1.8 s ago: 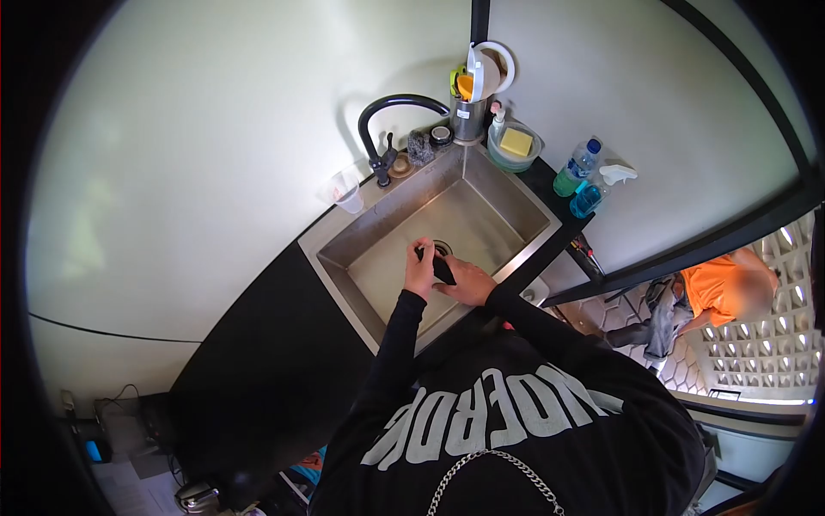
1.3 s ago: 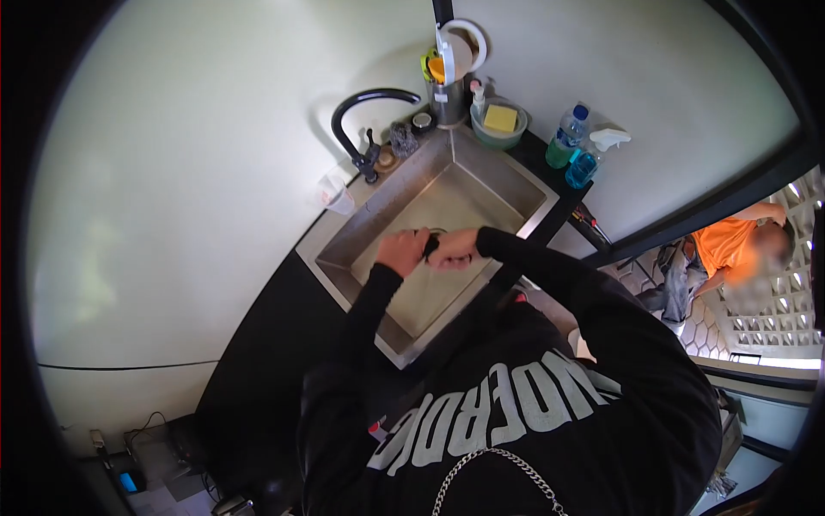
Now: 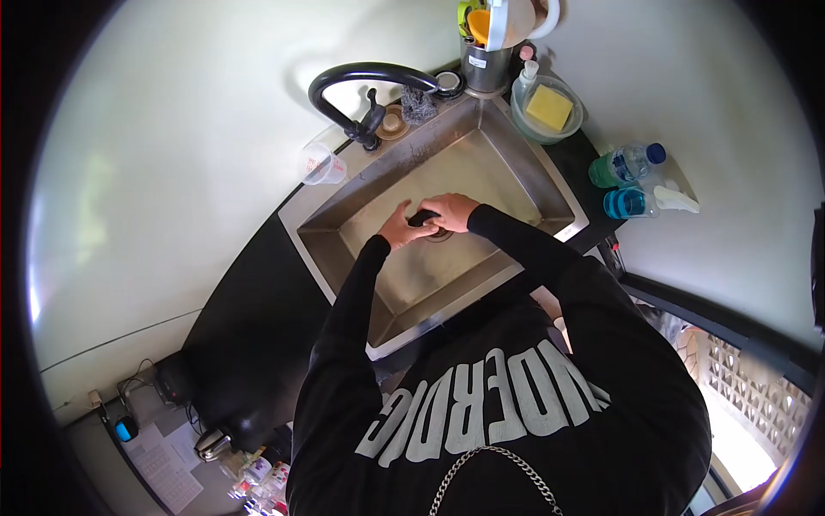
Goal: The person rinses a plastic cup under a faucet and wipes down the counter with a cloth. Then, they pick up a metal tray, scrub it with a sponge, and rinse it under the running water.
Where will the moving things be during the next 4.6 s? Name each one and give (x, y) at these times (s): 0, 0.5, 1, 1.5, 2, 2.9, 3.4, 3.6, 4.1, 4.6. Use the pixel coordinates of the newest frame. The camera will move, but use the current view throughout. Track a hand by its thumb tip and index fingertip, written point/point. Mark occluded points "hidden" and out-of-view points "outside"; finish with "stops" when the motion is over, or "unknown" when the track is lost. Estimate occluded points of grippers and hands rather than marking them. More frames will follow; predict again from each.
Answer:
black cloth: (423, 217) (425, 212) (424, 212) (426, 221) (418, 216) (393, 190) (441, 250) (475, 258) (559, 348) (578, 402)
left hand: (432, 227)/(412, 202) (425, 219)/(413, 213) (425, 218)/(417, 217) (436, 233)/(428, 239) (431, 228)/(422, 236) (407, 241)/(372, 213) (450, 286)/(443, 262) (468, 297)/(465, 280) (538, 340)/(534, 321) (594, 405)/(594, 395)
right hand: (428, 224)/(422, 213) (423, 233)/(432, 231) (424, 213)/(421, 203) (426, 225)/(420, 218) (419, 222)/(411, 213) (409, 218)/(409, 186) (442, 264)/(439, 258) (491, 273)/(477, 273) (616, 348)/(601, 338) (593, 410)/(600, 398)

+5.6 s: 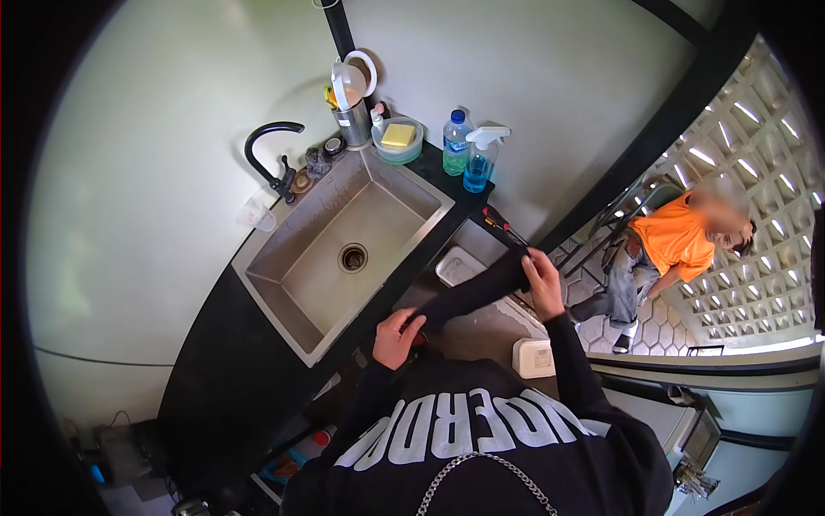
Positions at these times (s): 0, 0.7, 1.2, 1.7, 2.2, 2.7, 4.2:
black cloth: (473, 294) (421, 253) stops
left hand: (423, 319)/(417, 311) (391, 280)/(382, 269) (387, 296)/(384, 278) (400, 289)/(389, 270) (354, 229)/(383, 219) (489, 330)/(501, 312) (690, 435)/(680, 433)
right hand: (524, 260)/(522, 252) (442, 228)/(451, 206) (469, 209)/(470, 197) (439, 219)/(438, 206) (349, 244)/(365, 225) (489, 301)/(507, 309) outside

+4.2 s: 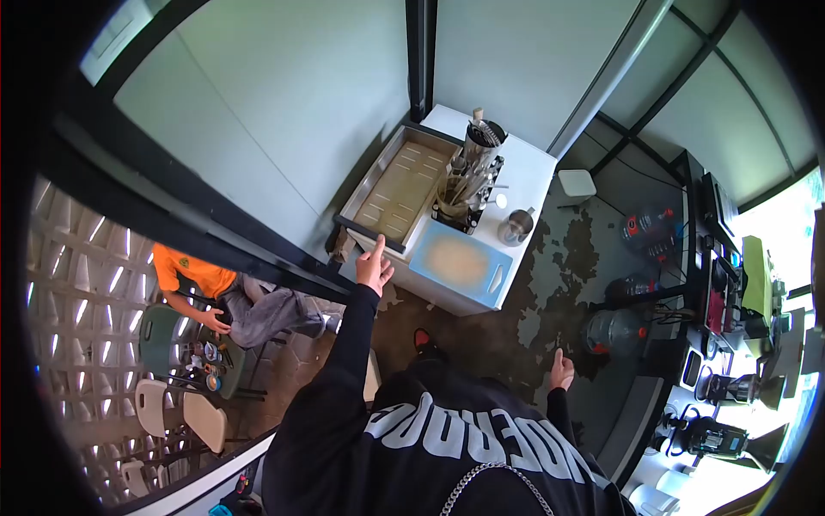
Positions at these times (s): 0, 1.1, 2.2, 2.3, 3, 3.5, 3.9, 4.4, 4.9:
slotted metal tray: (400, 188) (369, 324) outside outside outside outside outside outside outside
left hand: (379, 237)/(379, 255) (381, 398)/(374, 397) outside outside outside outside outside outside outside
right hand: (555, 352)/(555, 361) (524, 330)/(519, 328) (337, 511)/(338, 502) outside/(325, 511) outside outside outside outside outside

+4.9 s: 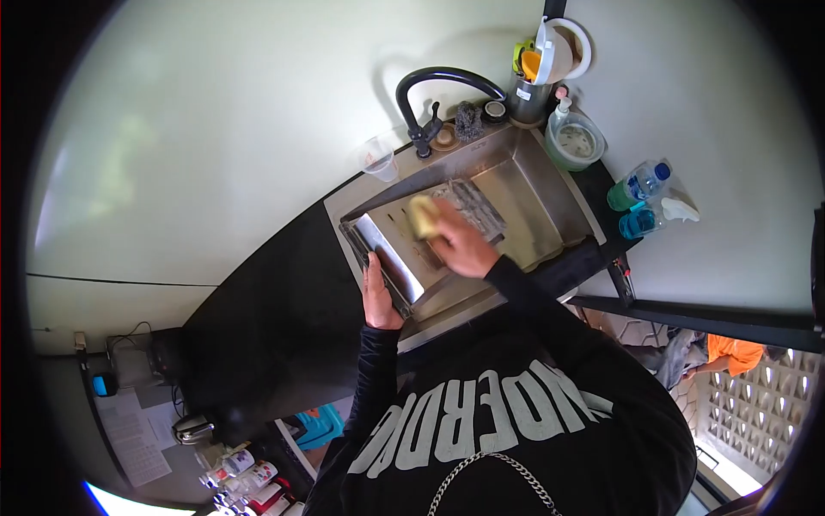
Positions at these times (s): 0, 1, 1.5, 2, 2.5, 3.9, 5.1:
slotted metal tray: (419, 245) (428, 269) (419, 274) (403, 247) (430, 241) (438, 267) (453, 238)
yellow and green sponge: (423, 217) (422, 210) (424, 212) (420, 257) (446, 280) (467, 215) (512, 256)
left hand: (369, 256)/(387, 244) (396, 265)/(404, 254) (406, 258)/(412, 248) (386, 236)/(409, 227) (352, 268)/(375, 254) (391, 291)/(403, 280) (418, 288)/(399, 262)
right hand: (435, 240)/(424, 209) (431, 226)/(411, 212) (432, 242)/(414, 216) (430, 284)/(413, 259) (448, 309)/(443, 302) (470, 230)/(467, 217) (488, 252)/(508, 246)

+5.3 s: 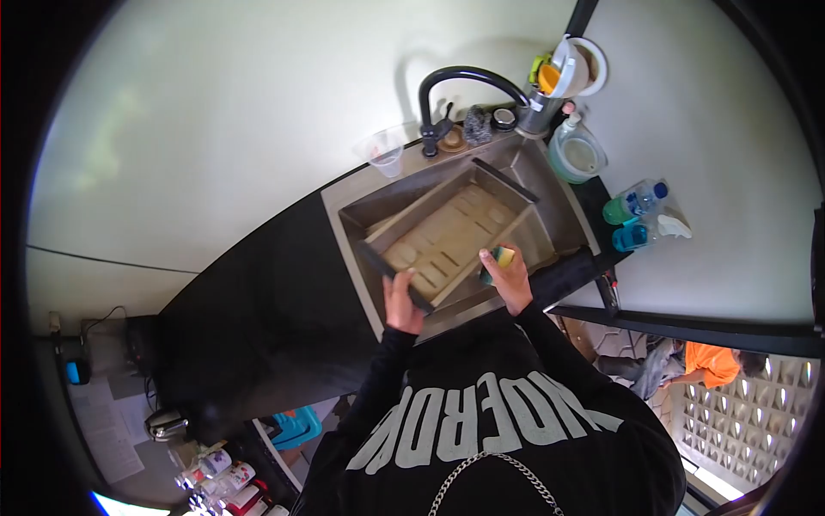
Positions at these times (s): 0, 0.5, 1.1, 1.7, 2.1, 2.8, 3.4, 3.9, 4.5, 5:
slotted metal tray: (446, 235) (450, 242) (444, 249) (435, 245) (436, 251) (454, 243) (463, 241) (477, 263) (442, 263) (420, 250)
yellow and green sponge: (498, 262) (431, 229) (442, 274) (490, 219) (494, 250) (424, 290) (406, 241) (431, 225) (514, 244) (572, 178)
left hand: (407, 274)/(403, 262) (407, 287)/(396, 265) (396, 292)/(383, 267) (393, 295)/(383, 273) (389, 294)/(377, 270) (400, 281)/(395, 265) (413, 277)/(399, 256) (400, 276)/(409, 266) (383, 289)/(382, 281) (357, 289)/(361, 279)
right hand: (488, 252)/(502, 244) (440, 248)/(440, 224) (461, 283)/(447, 280) (499, 239)/(490, 235) (504, 250)/(500, 244) (432, 301)/(443, 298) (403, 251)/(404, 239) (438, 254)/(434, 242) (519, 255)/(519, 255) (591, 171)/(578, 169)

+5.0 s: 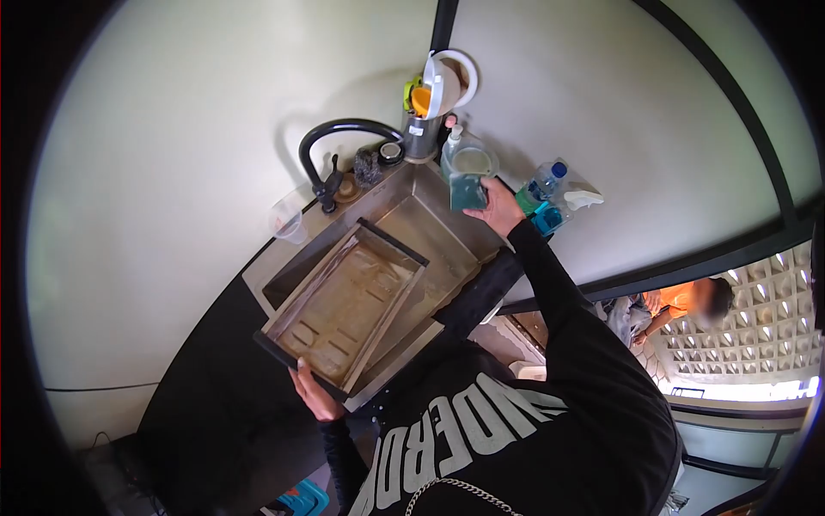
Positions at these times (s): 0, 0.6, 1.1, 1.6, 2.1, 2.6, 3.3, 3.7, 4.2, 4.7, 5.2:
slotted metal tray: (343, 307) (352, 312) (348, 319) (350, 320) (359, 309) (365, 305) (382, 289) (376, 276) (353, 268) (355, 264) (388, 269)
yellow and green sponge: (467, 191) (467, 156) (472, 160) stops
left hand: (298, 363)/(300, 351) (308, 370)/(303, 361) (309, 374)/(310, 363) (312, 376)/(312, 365) (314, 355)/(316, 342) (319, 351)/(320, 338) (314, 334)/(330, 322) (302, 321)/(316, 306) (334, 324)/(291, 301) (336, 328)/(309, 305) (318, 320)/(334, 311)
right hand: (482, 177)/(470, 180) (465, 163)/(473, 147) (427, 163)/(427, 158) (364, 186)/(355, 175) (407, 196)/(397, 201) (379, 181)/(394, 193) (435, 215)/(433, 224) (433, 203)/(431, 216) (411, 198)/(404, 204) (410, 185)/(403, 186) (446, 201)/(439, 196)

